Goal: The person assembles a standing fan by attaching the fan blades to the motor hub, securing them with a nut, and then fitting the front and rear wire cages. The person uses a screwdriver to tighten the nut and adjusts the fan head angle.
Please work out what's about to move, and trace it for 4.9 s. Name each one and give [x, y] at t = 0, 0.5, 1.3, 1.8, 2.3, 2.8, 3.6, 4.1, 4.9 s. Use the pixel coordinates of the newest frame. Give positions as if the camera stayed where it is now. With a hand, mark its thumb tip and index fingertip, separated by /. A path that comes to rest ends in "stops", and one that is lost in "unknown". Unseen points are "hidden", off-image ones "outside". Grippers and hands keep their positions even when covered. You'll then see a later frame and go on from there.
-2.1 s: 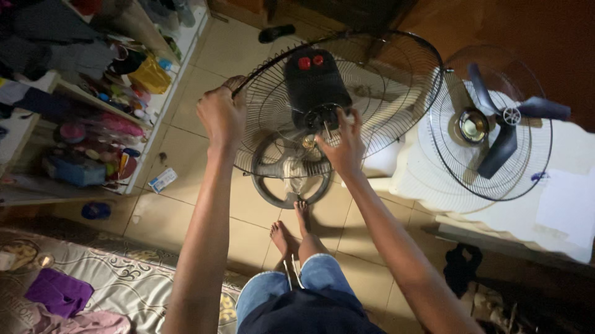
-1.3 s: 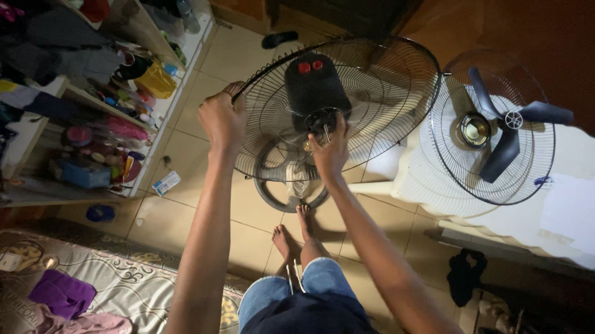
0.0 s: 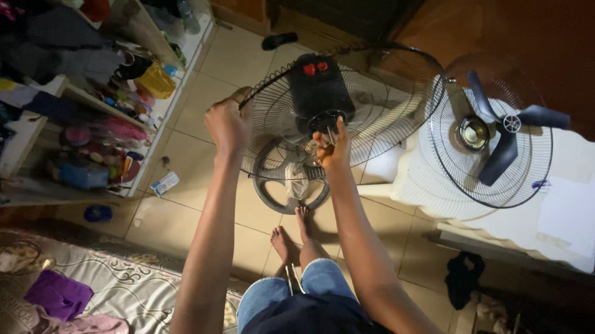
left hand: [248, 101]/[248, 90] [252, 104]/[244, 113] [257, 105]/[254, 97] [256, 108]/[245, 112] [255, 105]/[244, 116] [256, 107]/[245, 117] [255, 106]/[247, 106] [257, 105]/[247, 111] [257, 107]/[249, 118]
right hand: [343, 116]/[327, 126] [320, 128]/[340, 122] [349, 127]/[327, 131] [326, 126]/[340, 130] [315, 131]/[342, 122] [344, 125]/[329, 130] [328, 124]/[341, 128] [344, 120]/[328, 124] [325, 122]/[338, 126]

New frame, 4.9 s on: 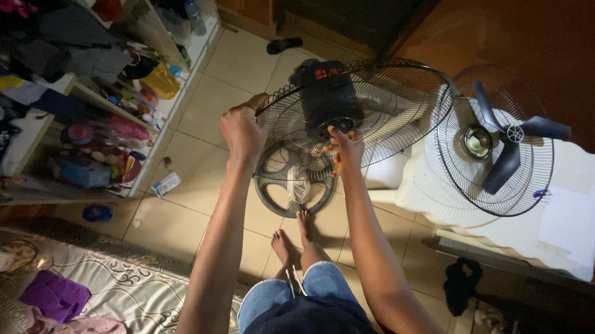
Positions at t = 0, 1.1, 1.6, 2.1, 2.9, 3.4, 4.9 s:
black standing fan head with rear wire cage: [331, 105] [331, 106] [332, 110] [317, 112] stops
dark three-blade fan propeller: [514, 134] [514, 134] [514, 134] [514, 134] [514, 134] [515, 134] [469, 177]
small orange-handled screwdriver: [337, 165] hidden [369, 219] [388, 258] [447, 230] [488, 203] hidden
left hand: [266, 112]/[257, 123] [263, 111]/[254, 125] [261, 100]/[256, 95] [254, 147]/[235, 132] [329, 223]/[328, 216] [397, 194]/[395, 186] [384, 208]/[381, 202]
right hand: [331, 128]/[344, 132] [345, 123]/[333, 138] [371, 186]/[364, 188] [392, 224]/[386, 226] [454, 201]/[450, 197] [491, 172]/[497, 179] [477, 246]/[485, 240]

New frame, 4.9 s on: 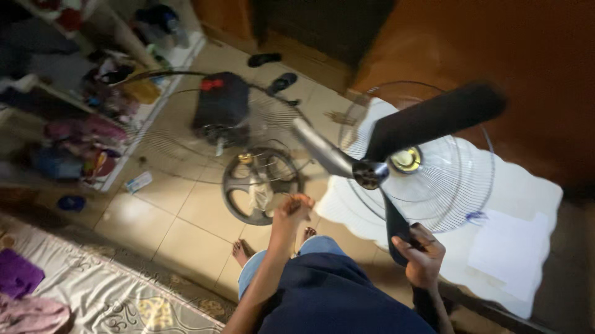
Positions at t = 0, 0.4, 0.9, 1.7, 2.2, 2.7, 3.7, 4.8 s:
black standing fan head with rear wire cage: [221, 114] [221, 114] [221, 114] [221, 114] [221, 114] [217, 124] [230, 116] [242, 121]
dark three-blade fan propeller: [369, 173] [217, 221] [210, 229] [226, 176] [236, 171] [243, 172] [254, 162] [248, 155]
small orange-handled screwdriver: hidden hidden hidden [167, 199] hidden hidden [273, 176] [256, 186]
left hand: [310, 202]/[309, 197] [241, 226]/[235, 219] [214, 242]/[215, 229] [180, 191]/[184, 185] [234, 179]/[245, 185] [241, 179]/[257, 187] [256, 180]/[252, 174] [246, 177]/[261, 181]
right hand: [394, 238]/[403, 234] [265, 262]/[262, 249] [226, 241]/[236, 216] [237, 175]/[239, 179] [245, 175]/[247, 178] [342, 110]/[347, 106] [230, 87]/[232, 84] [250, 189]/[248, 182]

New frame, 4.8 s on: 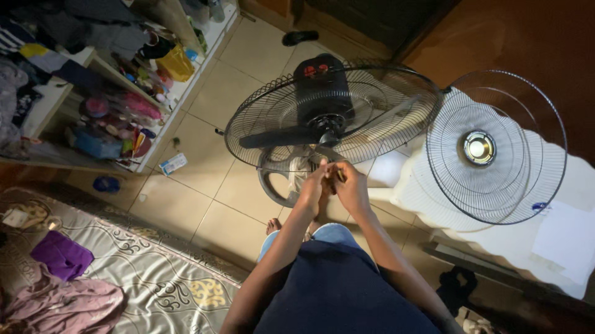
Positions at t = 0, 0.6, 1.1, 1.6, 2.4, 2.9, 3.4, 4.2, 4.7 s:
small orange-handled screwdriver: [339, 173] [344, 125] [339, 142] [344, 140] [339, 142] [341, 139] [342, 136] hidden hidden
left hand: [323, 163]/[336, 167] [321, 145]/[317, 148] [326, 148]/[321, 141] stops
right hand: [333, 176]/[331, 169] [334, 131]/[334, 130] [337, 145]/[332, 136] [339, 139]/[340, 135] [334, 144]/[335, 139] stops

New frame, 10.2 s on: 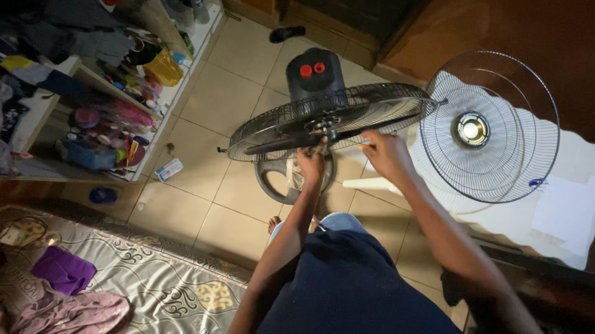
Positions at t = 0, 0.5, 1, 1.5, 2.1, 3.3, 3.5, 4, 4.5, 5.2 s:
small orange-handled screwdriver: [359, 141] [357, 135] [349, 129] stops
right hand: [361, 147]/[364, 136] [358, 135]/[356, 129] [358, 126]/[351, 127] [351, 127]/[352, 110] [349, 126]/[365, 128] [349, 131]/[353, 122] [343, 133]/[353, 116] [346, 125]/[363, 126] [349, 141]/[348, 126] [350, 130]/[355, 126]

